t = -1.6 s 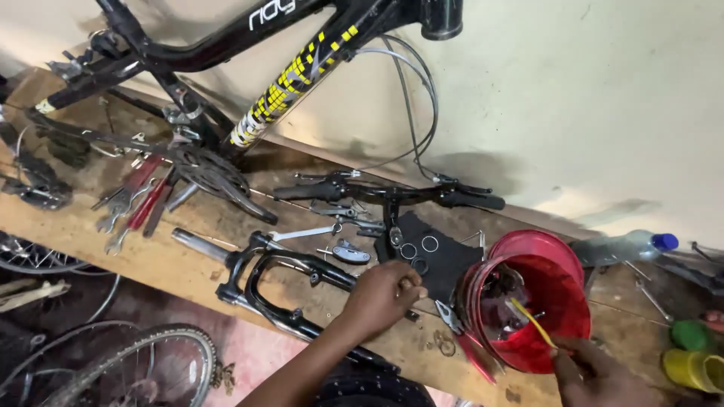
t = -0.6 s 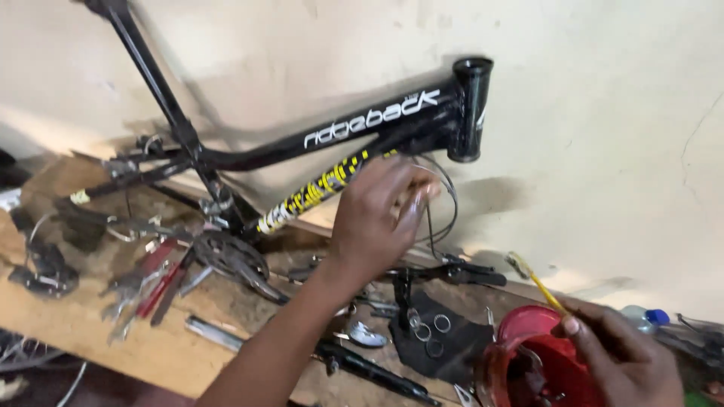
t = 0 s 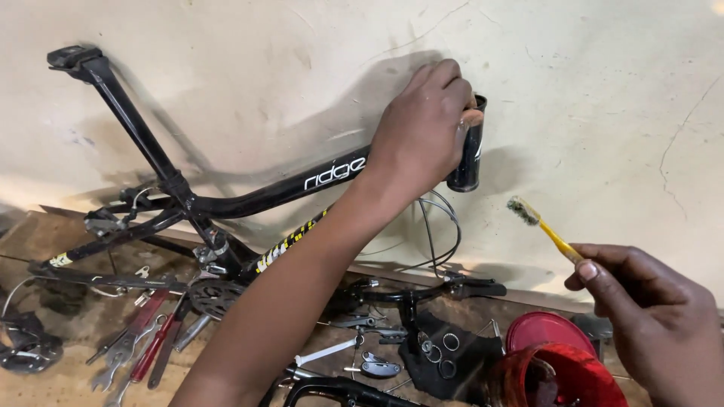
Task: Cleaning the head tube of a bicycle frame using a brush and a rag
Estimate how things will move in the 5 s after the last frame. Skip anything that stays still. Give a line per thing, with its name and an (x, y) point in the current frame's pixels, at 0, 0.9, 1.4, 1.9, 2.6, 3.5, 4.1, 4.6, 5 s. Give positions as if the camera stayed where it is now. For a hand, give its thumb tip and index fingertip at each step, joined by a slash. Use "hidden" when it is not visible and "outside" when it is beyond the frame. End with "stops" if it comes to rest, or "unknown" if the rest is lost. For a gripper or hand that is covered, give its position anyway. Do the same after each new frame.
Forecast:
yellow toothbrush: (551, 234) (545, 126) (511, 105) (537, 106) (479, 105) (542, 126) (507, 97) (530, 132) (498, 100)
left hand: (474, 111)/(466, 112) (508, 175)/(456, 149) (512, 176)/(459, 155) (510, 170)/(460, 154) (512, 173)/(461, 148) (511, 172)/(463, 151) (514, 172)/(463, 153) (513, 172)/(463, 153) (508, 172)/(462, 146)
right hand: (583, 266)/(576, 253) (598, 140)/(585, 124) (559, 62)/(538, 76) (620, 55)/(574, 83) (502, 72)/(477, 87) (576, 122)/(617, 104) (514, 79)/(531, 73) (580, 140)/(596, 117) (516, 82)/(526, 77)

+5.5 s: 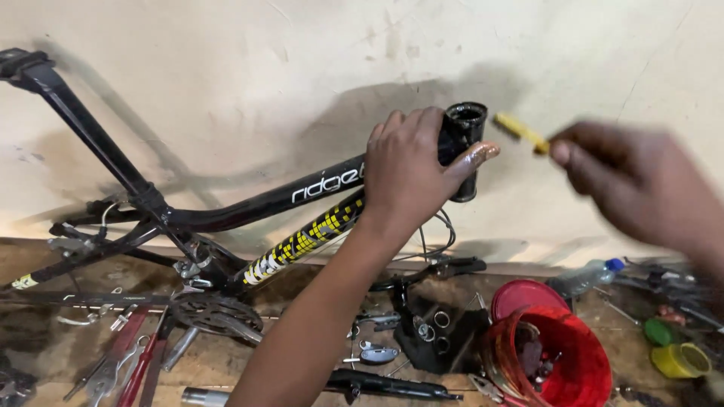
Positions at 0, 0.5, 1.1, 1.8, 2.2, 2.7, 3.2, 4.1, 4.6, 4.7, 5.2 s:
yellow toothbrush: (527, 136) (452, 231) (457, 225) (469, 228) (480, 229) (494, 205) (447, 202) (474, 199) (473, 222) (490, 218) (453, 212)
looped bicycle cables: (439, 232) (439, 232) (439, 232) (451, 238) (444, 238) (444, 242) (443, 249) stops
left hand: (496, 150)/(445, 119) (492, 156)/(448, 125) (464, 169)/(432, 135) (435, 195)/(436, 199) (440, 195)/(436, 200) (440, 196)/(436, 211) (441, 195)/(439, 212) (447, 193)/(443, 222) stops
right hand: (557, 155)/(547, 161) (457, 247)/(434, 237) (464, 248)/(450, 228) (476, 241)/(458, 235) (469, 252)/(476, 234) (496, 209)/(506, 204) (452, 205)/(448, 213) (479, 209)/(486, 207) (469, 237)/(467, 251) (488, 237)/(485, 232) (459, 221)/(447, 245)

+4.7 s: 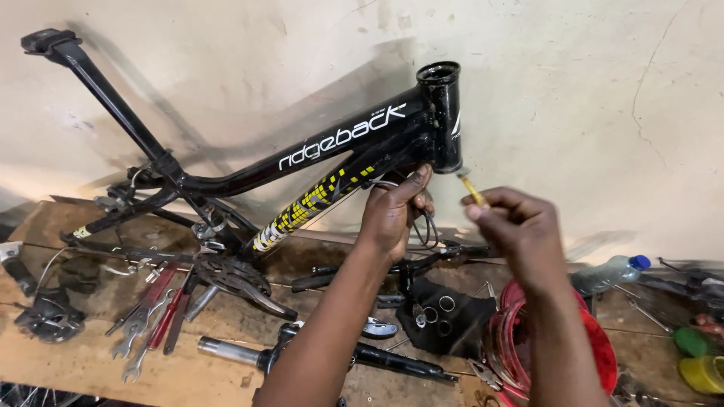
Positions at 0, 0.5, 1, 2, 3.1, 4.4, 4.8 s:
yellow toothbrush: (473, 192) (440, 186) (470, 180) (442, 190) (461, 171) (466, 167) (467, 195)
right hand: (469, 210)/(467, 206) (445, 196)/(433, 219) (473, 193)/(486, 187) (447, 204)/(432, 214) (482, 167)/(491, 161) (472, 179)/(464, 167) (477, 208)/(469, 200)

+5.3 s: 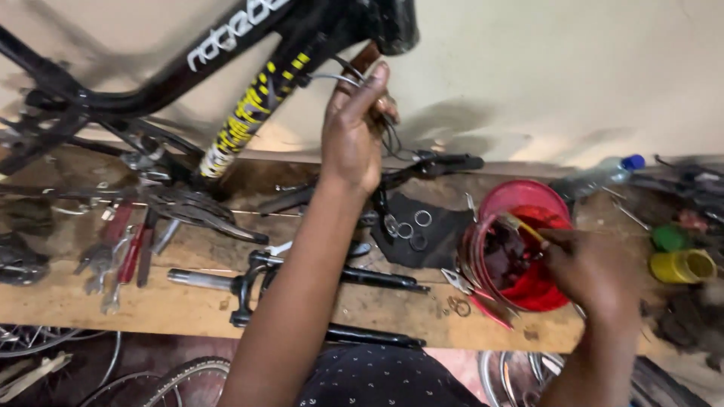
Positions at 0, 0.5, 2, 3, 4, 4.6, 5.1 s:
yellow toothbrush: (529, 231) (520, 270) (547, 228) (465, 80) (436, 58) (424, 36) outside
looped bicycle cables: (387, 122) (395, 121) (390, 113) (373, 117) stops
left hand: (385, 75)/(380, 56) (401, 92)/(400, 76) (380, 59)/(393, 58) (364, 68)/(372, 49) (371, 71)/(376, 64) (370, 68)/(377, 65) (366, 69)/(365, 92)
right hand: (551, 249)/(591, 208) (545, 280)/(527, 273) (566, 245)/(564, 240) (485, 90)/(493, 76) (463, 85)/(460, 73) (440, 59)/(432, 37) (462, 10)/outside

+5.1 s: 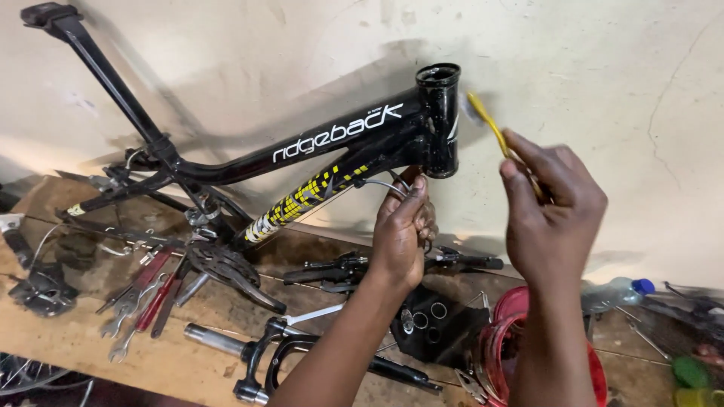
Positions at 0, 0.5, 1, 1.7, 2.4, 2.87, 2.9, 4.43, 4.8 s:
yellow toothbrush: (492, 127) (482, 80) (460, 96) (558, 338) (566, 392) (567, 405) (567, 405) (567, 405) hidden
red plastic bucket: (537, 362) (537, 362) (537, 362) (537, 362) (537, 362) (537, 362) (537, 362) (700, 352) (688, 355)
dark grey rag: hidden hidden hidden hidden hidden hidden hidden outside (608, 394)
looped bicycle cables: (416, 219) (418, 217) (424, 210) (424, 198) (423, 206) stops
left hand: (422, 183)/(419, 200) (419, 182)/(427, 171) (423, 175)/(429, 167) (431, 213)/(417, 189) (533, 326)/(539, 324) (535, 321)/(548, 328) (533, 321)/(547, 328) (513, 297)/(530, 306) (501, 290)/(538, 297)
right hand: (505, 160)/(510, 131) (541, 95)/(511, 75) (508, 94)/(488, 82) (585, 370)/(573, 347) (592, 406)/(577, 386) outside/(628, 400) outside/(628, 398) outside/(717, 400) (600, 402)/(613, 392)

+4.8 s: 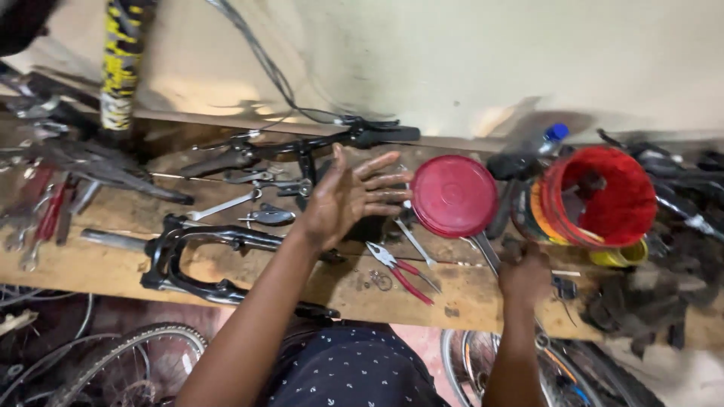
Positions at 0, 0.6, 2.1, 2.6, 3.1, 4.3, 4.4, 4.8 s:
dark grey rag: (515, 251) (356, 211) (259, 189) (281, 184) (279, 185) (290, 207) (279, 203) (247, 192)
left hand: (331, 146)/(399, 153) (342, 195)/(367, 178) (243, 150)/(301, 161) (253, 196)/(290, 187) (214, 163)/(277, 164) (202, 173)/(281, 166) (203, 172)/(274, 157) (224, 204)/(275, 183)
right hand: (508, 259)/(524, 249) (376, 224)/(384, 197) (257, 202)/(266, 202) (318, 184)/(319, 188) (287, 200)/(296, 228) (324, 179)/(312, 194) (317, 185)/(301, 192) (312, 155)/(275, 170)

